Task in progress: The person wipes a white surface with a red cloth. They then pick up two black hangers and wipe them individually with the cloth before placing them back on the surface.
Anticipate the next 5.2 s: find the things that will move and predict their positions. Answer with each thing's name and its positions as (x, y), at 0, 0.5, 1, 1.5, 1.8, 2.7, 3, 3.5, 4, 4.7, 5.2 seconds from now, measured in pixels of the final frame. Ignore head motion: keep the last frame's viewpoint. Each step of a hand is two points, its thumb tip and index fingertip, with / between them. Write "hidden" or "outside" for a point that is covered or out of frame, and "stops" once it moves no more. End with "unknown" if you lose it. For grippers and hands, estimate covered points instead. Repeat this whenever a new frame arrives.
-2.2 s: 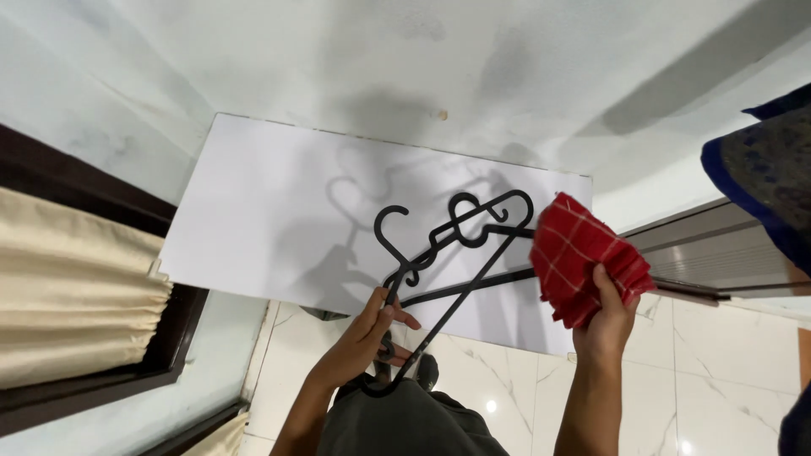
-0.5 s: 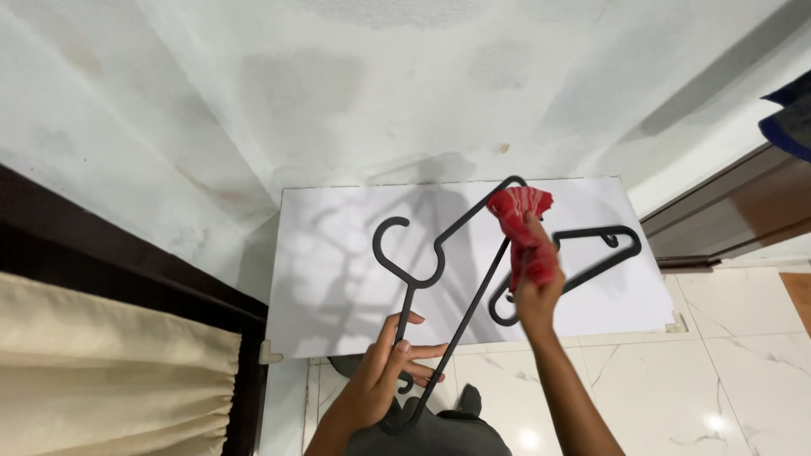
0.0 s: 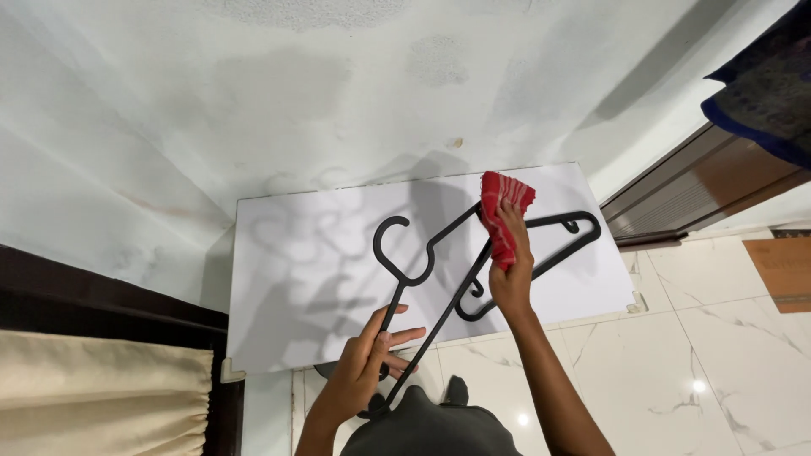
red checked cloth: (504, 213) (508, 210) (521, 184) (501, 202) (504, 196) (567, 206) (503, 255) (422, 301) (407, 300) (414, 330) (425, 302)
black plastic hanger: (438, 281) (449, 272) (458, 280) (458, 279) (461, 280) (472, 294) (451, 262) (383, 226) (347, 231) (338, 233) (367, 231)
left hand: (384, 326)/(404, 306) (396, 326)/(415, 307) (406, 334)/(421, 319) (410, 330)/(424, 320) (409, 333)/(426, 320) (403, 351)/(425, 341) (393, 327)/(407, 292) (377, 300)/(380, 264) (353, 301)/(357, 268) (336, 302)/(343, 269) (352, 310)/(361, 274)
right hand: (501, 251)/(495, 209) (496, 237)/(497, 204) (509, 223)/(505, 184) (485, 242)/(482, 206) (498, 230)/(498, 196) (551, 237)/(552, 206) (492, 282)/(490, 253) (429, 342)/(410, 302) (408, 350)/(387, 311) (420, 373)/(405, 331) (425, 345)/(419, 300)

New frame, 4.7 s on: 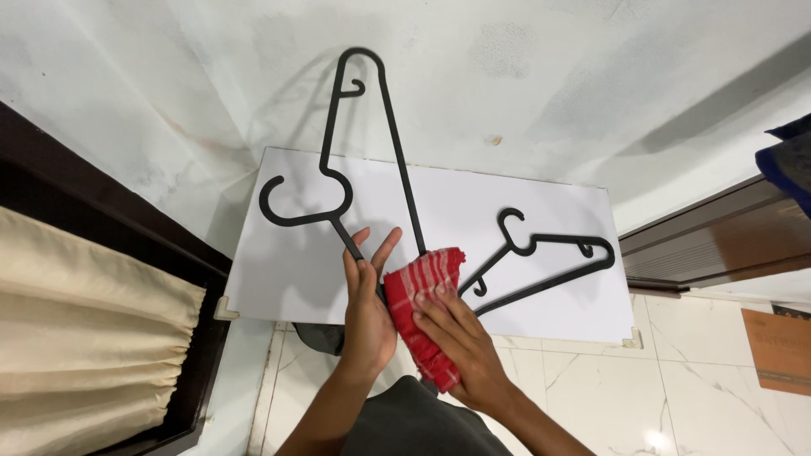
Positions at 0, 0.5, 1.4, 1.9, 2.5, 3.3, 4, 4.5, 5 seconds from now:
red checked cloth: (423, 308) (442, 283) (504, 242) (441, 271) (491, 230) (525, 215) (566, 217) (484, 217) (503, 208)
black plastic hanger: (375, 195) (404, 199) (481, 213) (485, 229) (504, 251) (514, 259) (504, 261) (503, 265) (504, 278)
left hand: (359, 260)/(371, 231) (373, 270)/(386, 240) (447, 308)/(441, 265) (426, 314)/(425, 287) (424, 310)/(437, 269) (432, 312)/(452, 275) (425, 308)/(442, 278) (430, 325)/(445, 285) (429, 337)/(441, 298)
right hand: (418, 351)/(415, 306) (431, 324)/(436, 279) (514, 250)/(513, 241) (425, 313)/(427, 272) (468, 266)/(477, 228) (511, 248)/(513, 209) (556, 256)/(567, 209) (481, 256)/(472, 202) (481, 242)/(484, 207)

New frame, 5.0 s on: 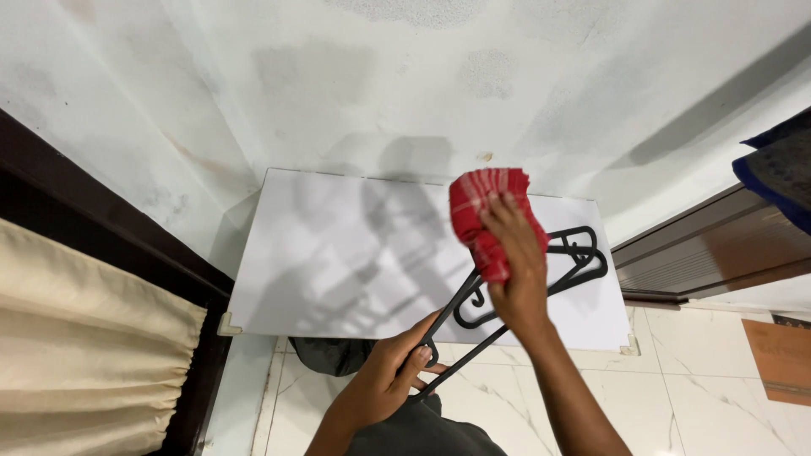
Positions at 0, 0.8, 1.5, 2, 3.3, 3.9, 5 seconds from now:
red checked cloth: (494, 218) (533, 223) (582, 254) (466, 310) (451, 299) (583, 227) (583, 196)
black plastic hanger: (499, 286) (498, 278) (488, 278) (454, 251) (452, 242) (486, 260) (487, 267)
left hand: (428, 347)/(440, 308) (404, 331)/(421, 298) (392, 322)/(406, 292) (411, 323)/(428, 293) (377, 308)/(398, 292) (405, 318)/(429, 305) (404, 336)/(428, 325)
right hand: (475, 252)/(476, 218) (510, 256)/(513, 227) (609, 244)/(613, 233) (459, 334)/(467, 316) (442, 324)/(444, 300) (592, 240)/(602, 212) (569, 242)/(562, 196)

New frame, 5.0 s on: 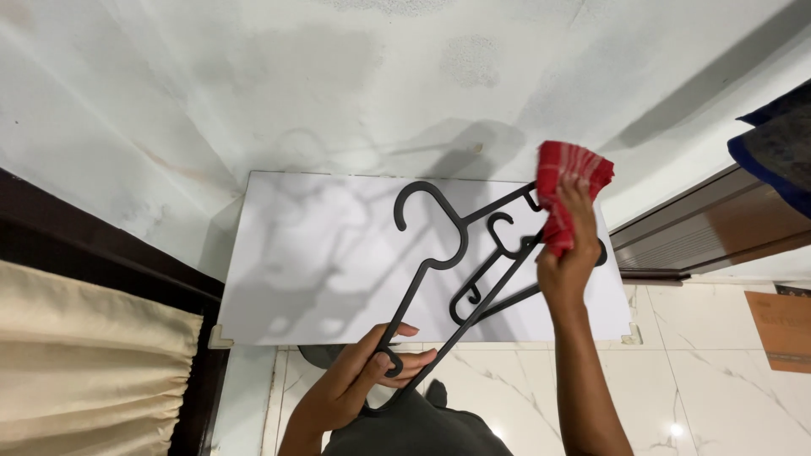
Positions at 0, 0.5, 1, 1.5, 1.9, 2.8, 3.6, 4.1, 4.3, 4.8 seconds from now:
red checked cloth: (569, 190) (488, 232) (471, 280) (451, 227) (433, 251) (381, 360) (420, 385) (396, 323) (429, 288) (432, 234)
black plastic hanger: (471, 271) (473, 273) (476, 264) (474, 279) (474, 284) (379, 228) (280, 274) (308, 250) (320, 233) (332, 196)
left hand: (387, 348)/(414, 334) (402, 348)/(428, 330) (396, 335)/(421, 316) (422, 350)/(433, 322) (407, 348)/(416, 319) (300, 302)/(349, 284) (285, 310)/(296, 307) (326, 274)/(313, 258) (267, 231)/(247, 221) (257, 207)/(237, 189)
right hand: (557, 238)/(547, 192) (488, 270)/(475, 231) (474, 312)/(457, 289) (449, 279)/(424, 227) (414, 297)/(414, 256) (376, 421)/(358, 386) (414, 382)/(400, 349) (402, 299)/(398, 292) (427, 262)/(422, 264) (417, 204)/(422, 209)

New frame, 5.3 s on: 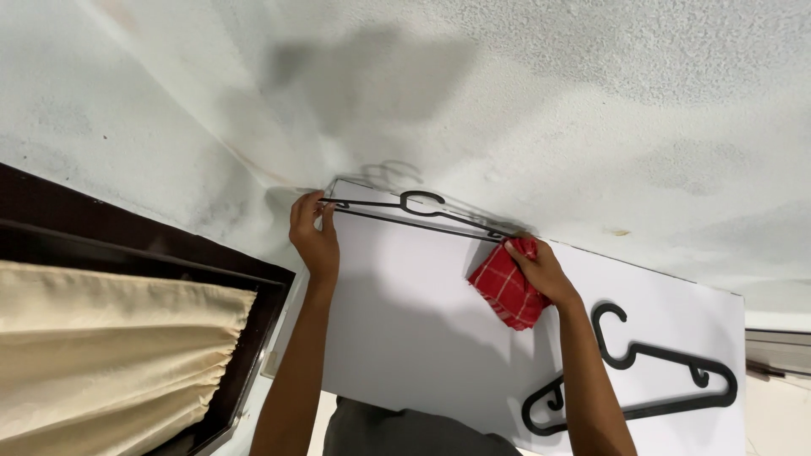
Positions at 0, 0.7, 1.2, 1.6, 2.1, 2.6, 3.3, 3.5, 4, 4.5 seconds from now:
red checked cloth: (509, 285) (514, 284) (510, 284) (537, 301) (664, 431) outside outside outside outside outside
black plastic hanger: (421, 217) (434, 208) (438, 207) (438, 206) (453, 205) stops
black plastic hanger: (626, 384) (626, 384) (626, 384) (626, 384) (626, 384) (629, 374) (638, 421) outside outside outside
left hand: (331, 204)/(324, 192) (362, 192)/(346, 174) (365, 189)/(346, 171) (369, 190)/(346, 171) (549, 360)/(533, 348) (565, 368)/(556, 363) (567, 420)/(564, 411) outside/(566, 455) outside outside
right hand: (508, 244)/(506, 246) (508, 245)/(525, 241) (513, 242)/(527, 237) (551, 264)/(558, 258) (700, 404)/(707, 389) outside outside outside outside outside

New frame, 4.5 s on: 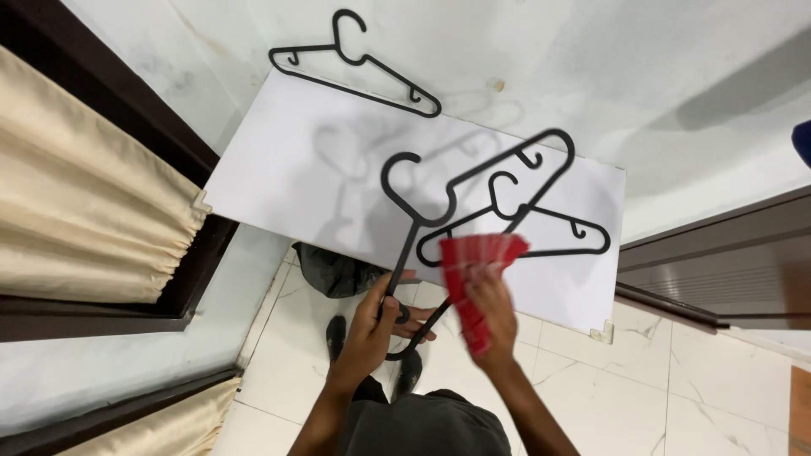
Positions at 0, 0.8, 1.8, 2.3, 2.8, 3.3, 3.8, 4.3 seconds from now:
red checked cloth: (476, 279) (523, 208) (585, 216) (528, 199) (538, 196) (537, 197) (506, 231) (571, 217)
black plastic hanger: (464, 238) (476, 276) (473, 263) (451, 263) (442, 266) (447, 262) (481, 265) (491, 269)
left hand: (393, 296)/(413, 276) (408, 332)/(426, 313) (396, 308)/(413, 292) (376, 316)/(395, 293) (367, 324)/(386, 303) (375, 320)/(393, 302) (404, 320)/(422, 302) (403, 321)/(423, 301)
right hand: (457, 299)/(466, 283) (525, 252)/(518, 204) (599, 232)/(600, 207) (530, 243)/(521, 192) (520, 238)/(514, 200) (527, 240)/(528, 190) (477, 270)/(481, 229) (558, 255)/(553, 217)

